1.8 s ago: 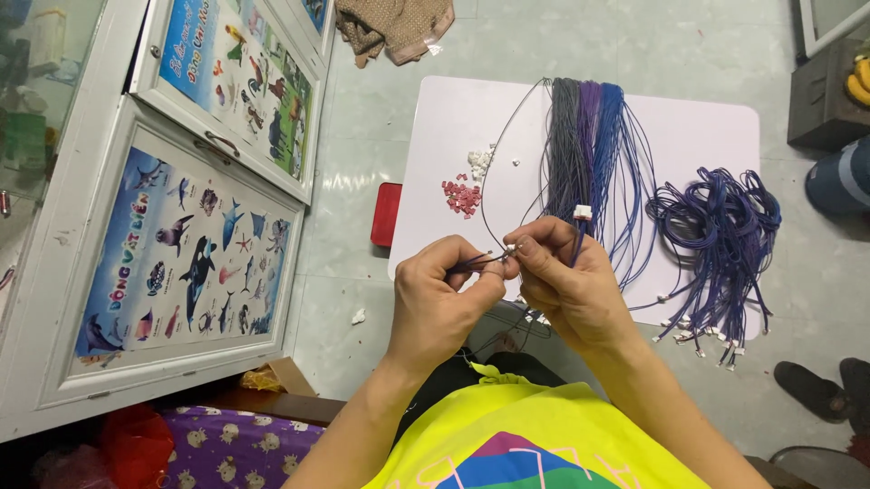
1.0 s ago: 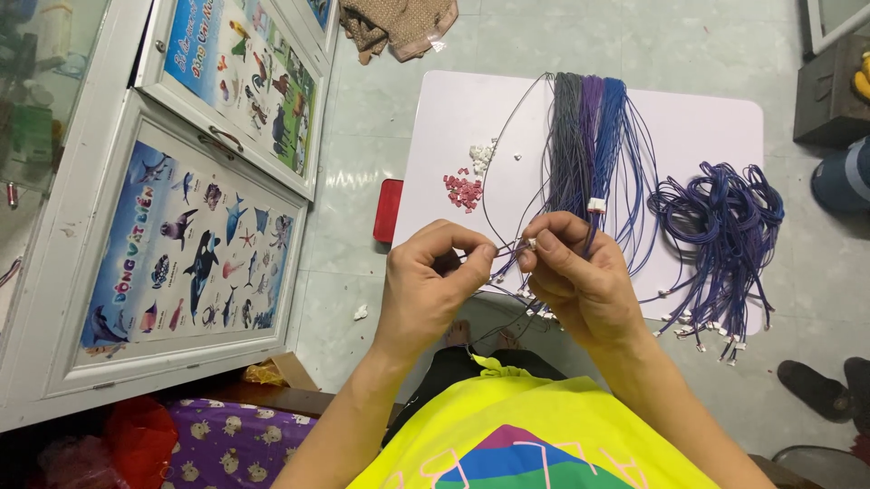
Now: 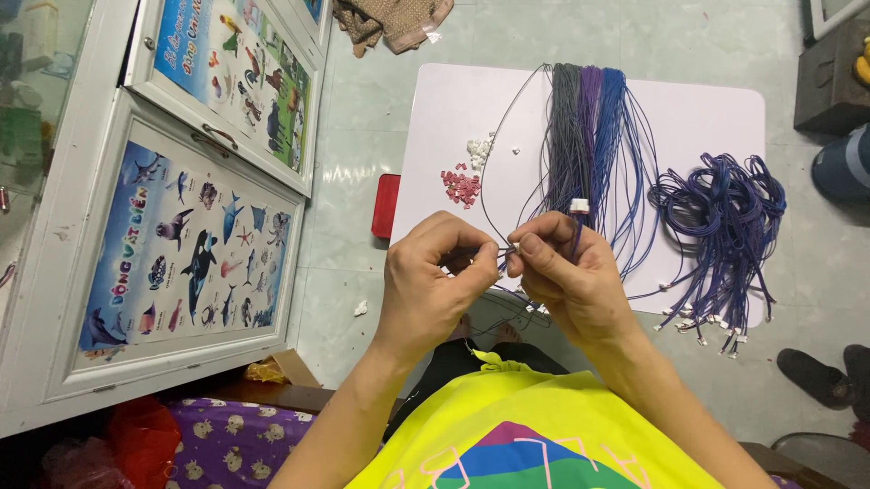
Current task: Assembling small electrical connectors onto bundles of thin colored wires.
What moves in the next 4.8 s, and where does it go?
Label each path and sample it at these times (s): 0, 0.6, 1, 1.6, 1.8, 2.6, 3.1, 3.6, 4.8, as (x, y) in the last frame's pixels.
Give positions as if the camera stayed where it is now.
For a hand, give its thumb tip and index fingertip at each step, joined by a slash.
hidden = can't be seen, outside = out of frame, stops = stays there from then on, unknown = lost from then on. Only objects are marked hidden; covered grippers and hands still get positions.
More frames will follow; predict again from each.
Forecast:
blue-purple wire set with white connectors: (519, 250) (523, 246) (524, 248) (526, 264) (539, 258) (545, 222) (524, 245) (521, 267) (522, 266)
left hand: (492, 252)/(486, 254) (503, 262)/(508, 228) (505, 262)/(483, 225) (487, 262)/(475, 222) (448, 173)/(444, 168) (488, 181)/(489, 183) (492, 234)/(498, 226) (494, 266)/(494, 259) (498, 266)/(496, 279)
right hand: (534, 242)/(521, 240) (541, 234)/(529, 235) (538, 237)/(525, 238) (510, 263)/(507, 269) (510, 271)/(501, 277) (511, 220)/(501, 225) (526, 240)/(516, 237) (523, 266)/(510, 279) (525, 260)/(510, 264)

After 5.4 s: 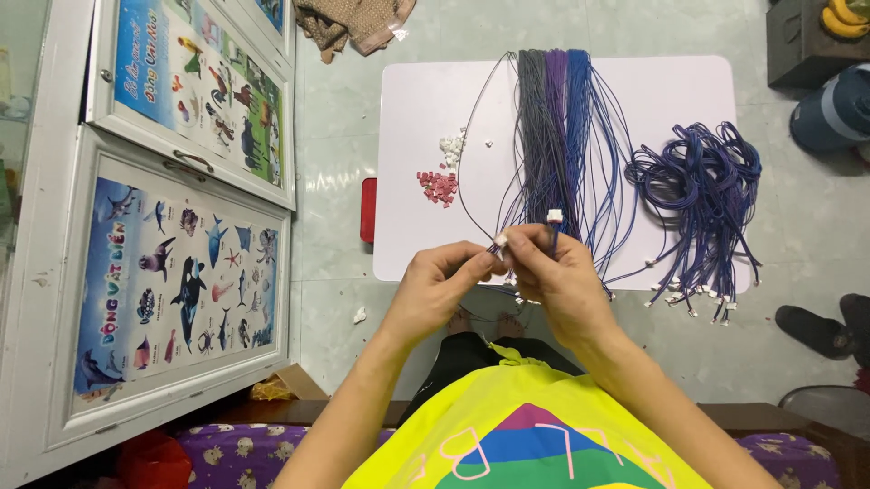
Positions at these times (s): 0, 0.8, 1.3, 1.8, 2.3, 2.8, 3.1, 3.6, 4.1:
blue-purple wire set with white connectors: (514, 247) (509, 245) (551, 253) (491, 246) (406, 286) (442, 259) (438, 262) (449, 257) (446, 259)
left hand: (489, 255)/(497, 266) (477, 265)/(489, 291) (301, 351)/(300, 372) (222, 361)/(232, 369) (54, 422)/(70, 429) (461, 279)/(480, 284) (454, 283)/(452, 304) (407, 290)/(426, 305) (399, 289)/(401, 286)
right hand: (516, 239)/(498, 243) (547, 206)/(517, 222) unknown

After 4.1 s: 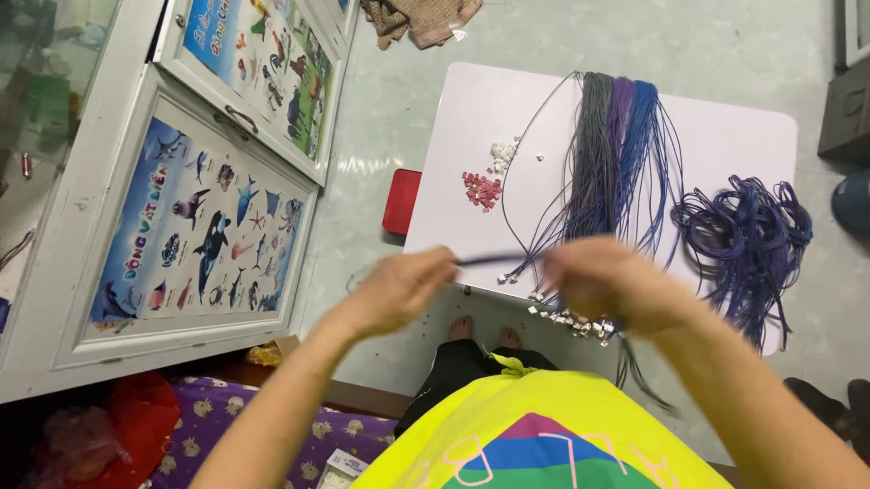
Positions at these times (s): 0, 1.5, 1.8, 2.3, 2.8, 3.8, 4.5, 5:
blue-purple wire set with white connectors: (500, 258) (538, 294) (529, 278) (751, 243) hidden hidden hidden hidden
blue-purple wire set with white connectors: hidden hidden hidden hidden hidden (568, 340) (503, 422) (398, 379)
left hand: (448, 278)/(448, 275) (520, 283)/(525, 239) (486, 235)/(503, 230) (518, 252)/(526, 252) (528, 286)/(519, 281) (583, 392)/(594, 397) (457, 399)/(462, 406) (230, 288)/(228, 287)
right hand: (564, 250)/(564, 286) (551, 261)/(557, 291) (563, 287)/(547, 292) (770, 233)/(764, 233) (632, 262)/(628, 241) (759, 404)/(725, 390) unknown

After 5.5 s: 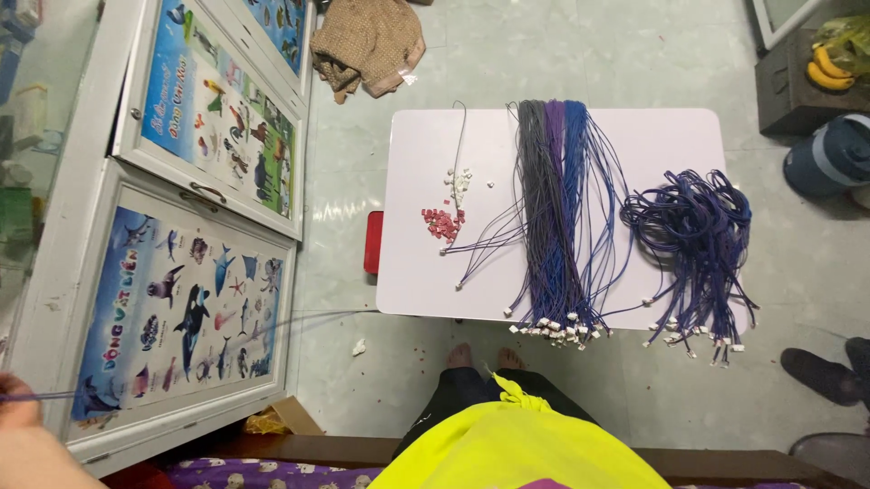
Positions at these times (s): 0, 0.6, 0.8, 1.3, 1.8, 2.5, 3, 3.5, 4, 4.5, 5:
blue-purple wire set with white connectors: (54, 395) (346, 338) (381, 275) (447, 239) (482, 261) (495, 260) (496, 265) (493, 275) stops
small white connector: (489, 185) (494, 166) (495, 160) (474, 245) (499, 261) (495, 260) (500, 266) (509, 267) (508, 269) (507, 265) (500, 270)
left hand: outside/(1, 358) (324, 290)/(321, 284) (372, 274)/(370, 272) (438, 262)/(433, 261) (479, 277)/(469, 273) (479, 268)/(489, 265) (484, 276)/(489, 274) (491, 282)/(487, 276) (488, 287)/(481, 284) stops
right hand: outside (493, 182)/(500, 172) (497, 170)/(500, 167) (486, 232)/(475, 237) (516, 252)/(500, 253) (518, 265)/(505, 256) (517, 265)/(507, 259) (524, 260)/(506, 260) (526, 260)/(510, 258) (521, 259)/(506, 254) (513, 262)/(500, 262)

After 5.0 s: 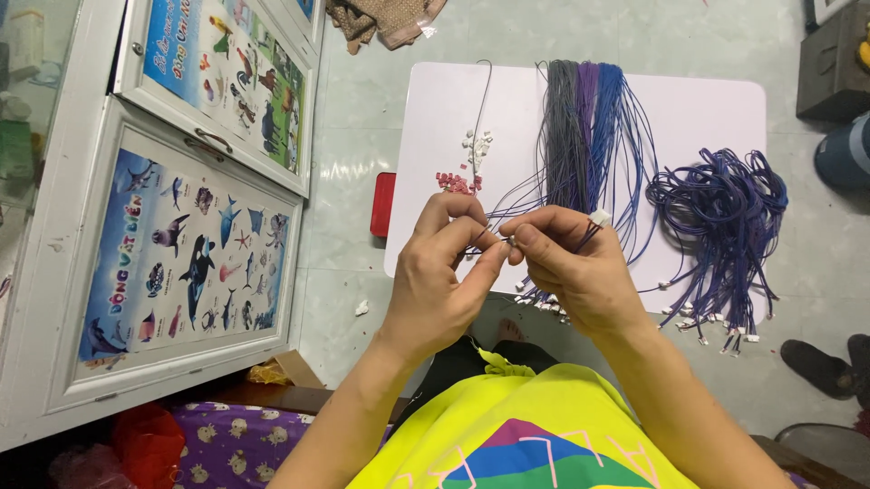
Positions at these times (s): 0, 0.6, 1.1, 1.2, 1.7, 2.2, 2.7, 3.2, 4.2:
blue-purple wire set with white connectors: (506, 240) (512, 252) (501, 254) (502, 250) (503, 253) (504, 247) (554, 239) (551, 229) (562, 242)
small white connector: (513, 239) (515, 245) (517, 251) (517, 247) (521, 248) (512, 243) (532, 238) (529, 225) (542, 235)
left hand: (498, 249)/(494, 250) (492, 263)/(492, 257) (502, 264)/(494, 261) (499, 261)/(488, 262) (491, 263)/(475, 270) (496, 255)/(486, 256) (468, 216)/(469, 215) (465, 152)/(462, 152) (526, 244)/(533, 231)
right hand: (529, 231)/(514, 231) (515, 267)/(502, 234) (536, 243)/(522, 237) (537, 243)/(522, 237) (538, 240)/(520, 237) (527, 237)/(512, 232) (547, 231)/(533, 230) (541, 218)/(528, 221) (560, 232)/(562, 214)

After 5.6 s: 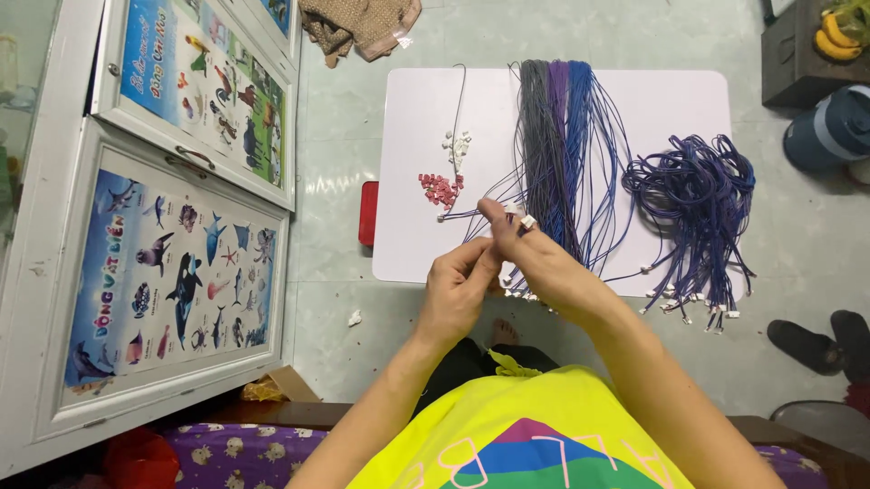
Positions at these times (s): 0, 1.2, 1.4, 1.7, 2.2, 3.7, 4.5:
blue-purple wire set with white connectors: (503, 238) (493, 243) (432, 268) (487, 257) (472, 253) (509, 264) (491, 289)
left hand: (499, 249)/(512, 257) (178, 362)/(175, 370) (144, 338)/(158, 341) (450, 261)/(474, 275) (490, 288)/(471, 304) (495, 262)/(490, 244) (470, 270)/(473, 217)

